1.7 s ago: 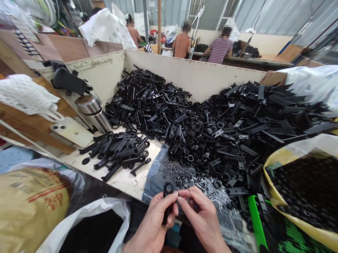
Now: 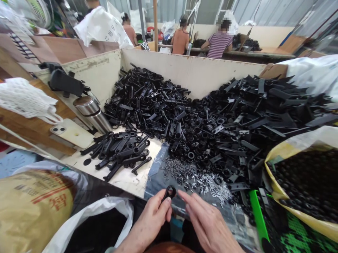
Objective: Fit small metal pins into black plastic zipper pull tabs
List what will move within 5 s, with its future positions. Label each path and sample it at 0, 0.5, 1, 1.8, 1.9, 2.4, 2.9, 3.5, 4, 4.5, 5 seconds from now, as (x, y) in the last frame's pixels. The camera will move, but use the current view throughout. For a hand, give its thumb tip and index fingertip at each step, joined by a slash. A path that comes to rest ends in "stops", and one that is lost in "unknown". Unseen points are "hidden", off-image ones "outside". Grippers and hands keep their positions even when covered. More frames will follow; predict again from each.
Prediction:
black plastic pull tab with ring end: (169, 195) (170, 196) (170, 195) (169, 195) (169, 194) (177, 193) (162, 190) (166, 188) (169, 187) (178, 199) hidden
left hand: (173, 195)/(173, 207) (176, 199)/(174, 209) (177, 195)/(174, 201) unknown
right hand: (190, 208)/(177, 193) (187, 209)/(174, 203) (185, 210)/(173, 196) (221, 158)/(216, 159) (219, 157)/(214, 159) (206, 181)/(194, 178) (180, 210)/(173, 198) (179, 211)/(172, 200) (177, 211)/(170, 200) (174, 206)/(172, 198) (179, 181)/(174, 175)

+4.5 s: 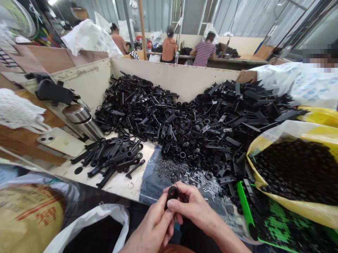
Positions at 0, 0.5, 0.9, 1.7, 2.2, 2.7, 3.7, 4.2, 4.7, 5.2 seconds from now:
black plastic pull tab with ring end: (172, 197) hidden hidden (127, 164) stops
black plastic pull tab with ring end: hidden hidden hidden (157, 179) (154, 190) (156, 200) (169, 213) (170, 216) (164, 210) (162, 212)
left hand: (173, 206)/(173, 193) (133, 165)/(137, 150) (134, 159)/(131, 146) (162, 164)/(161, 165) (152, 176)/(162, 174) (167, 188)/(166, 186) (177, 220)/(182, 211) (174, 219)/(176, 209) (169, 214)/(170, 196) (170, 219)/(167, 210)
right hand: (167, 202)/(166, 196) (171, 179)/(167, 175) (167, 154)/(164, 153) (175, 176)/(173, 178) (175, 147)/(173, 149) (175, 193)/(162, 185) (181, 205)/(172, 207) (180, 214)/(172, 207) (172, 204)/(168, 195) (166, 206)/(161, 200)

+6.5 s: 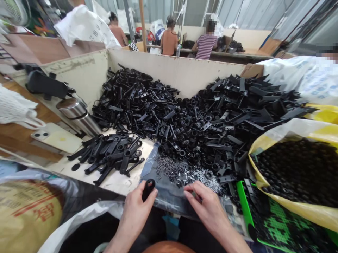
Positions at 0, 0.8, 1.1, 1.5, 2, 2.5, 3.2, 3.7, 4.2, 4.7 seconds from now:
black plastic pull tab with ring end: (147, 190) (151, 184) (151, 196) (153, 196) (156, 196) (157, 196) (161, 201) (165, 199) (165, 198) (163, 203)
left hand: (154, 189)/(153, 190) (158, 183)/(156, 188) (163, 187)/(162, 194) (167, 188)/(164, 197) (168, 190)/(167, 197) (169, 189)/(166, 196) (171, 192)/(164, 204) (175, 209)/(173, 200) (170, 207)/(167, 193) (168, 204)/(169, 208)
right hand: (188, 191)/(185, 194) (177, 178)/(177, 184) (168, 186)/(169, 190) (167, 191)/(167, 193) (169, 193)/(170, 200) (171, 191)/(170, 197) (176, 198)/(173, 200) (174, 199)/(171, 198) (173, 198)/(172, 210) (173, 206)/(166, 208)

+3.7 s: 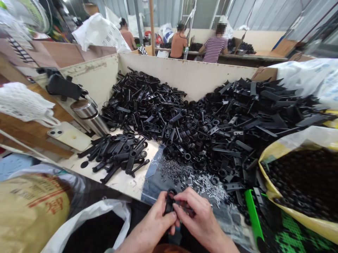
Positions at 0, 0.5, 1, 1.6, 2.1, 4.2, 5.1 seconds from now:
black plastic pull tab with ring end: (170, 202) (169, 201) (167, 206) (169, 202) (168, 202) hidden (163, 196)
left hand: (179, 213)/(177, 203) (174, 210)/(171, 196) (172, 207)/(173, 211) (171, 203)/(173, 204) (174, 204)/(172, 207) unknown
right hand: (179, 203)/(175, 201) (177, 202)/(176, 214) (177, 210)/(170, 211) (185, 219)/(172, 210) (184, 217)/(173, 212) (217, 143)/(216, 148) (176, 217)/(170, 205)

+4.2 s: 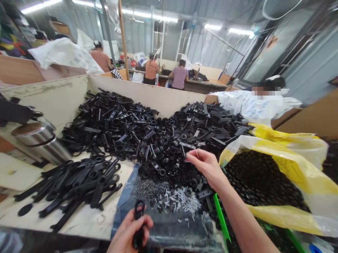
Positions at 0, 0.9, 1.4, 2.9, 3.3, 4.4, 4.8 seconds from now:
black plastic pull tab with ring end: hidden (135, 228) (140, 221) (101, 181) hidden hidden hidden
black plastic pull tab with ring end: hidden hidden hidden hidden hidden (158, 227) (150, 225)
flat black plastic strip: hidden hidden hidden hidden hidden (156, 214) (181, 205)
right hand: (184, 158)/(184, 162) (150, 250)/(141, 237) (147, 246)/(139, 230) (142, 169)/(145, 166) (161, 162)/(163, 163) (165, 213)/(161, 214) (151, 237)/(148, 239)

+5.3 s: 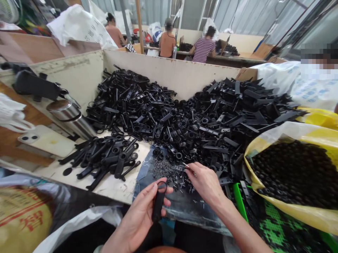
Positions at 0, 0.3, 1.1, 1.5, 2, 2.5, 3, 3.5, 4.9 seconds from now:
black plastic pull tab with ring end: (158, 202) (164, 208) (163, 212) (168, 211) (154, 215) (155, 213) (150, 186) (147, 187) (163, 214)
left hand: (159, 185)/(164, 180) (165, 197)/(169, 191) (171, 212)/(176, 208) (161, 218)/(172, 203) (164, 221)/(162, 209) (159, 216)/(155, 206) (151, 188)/(153, 190) (152, 185)/(152, 190) (174, 216)/(172, 209)
right hand: (187, 168)/(184, 172) (177, 193)/(173, 193) (177, 209)/(167, 209) (171, 209)/(167, 199) (163, 207)/(155, 201) (159, 210)/(154, 201) (174, 192)/(170, 188) (162, 181)/(161, 189) (176, 208)/(175, 214)

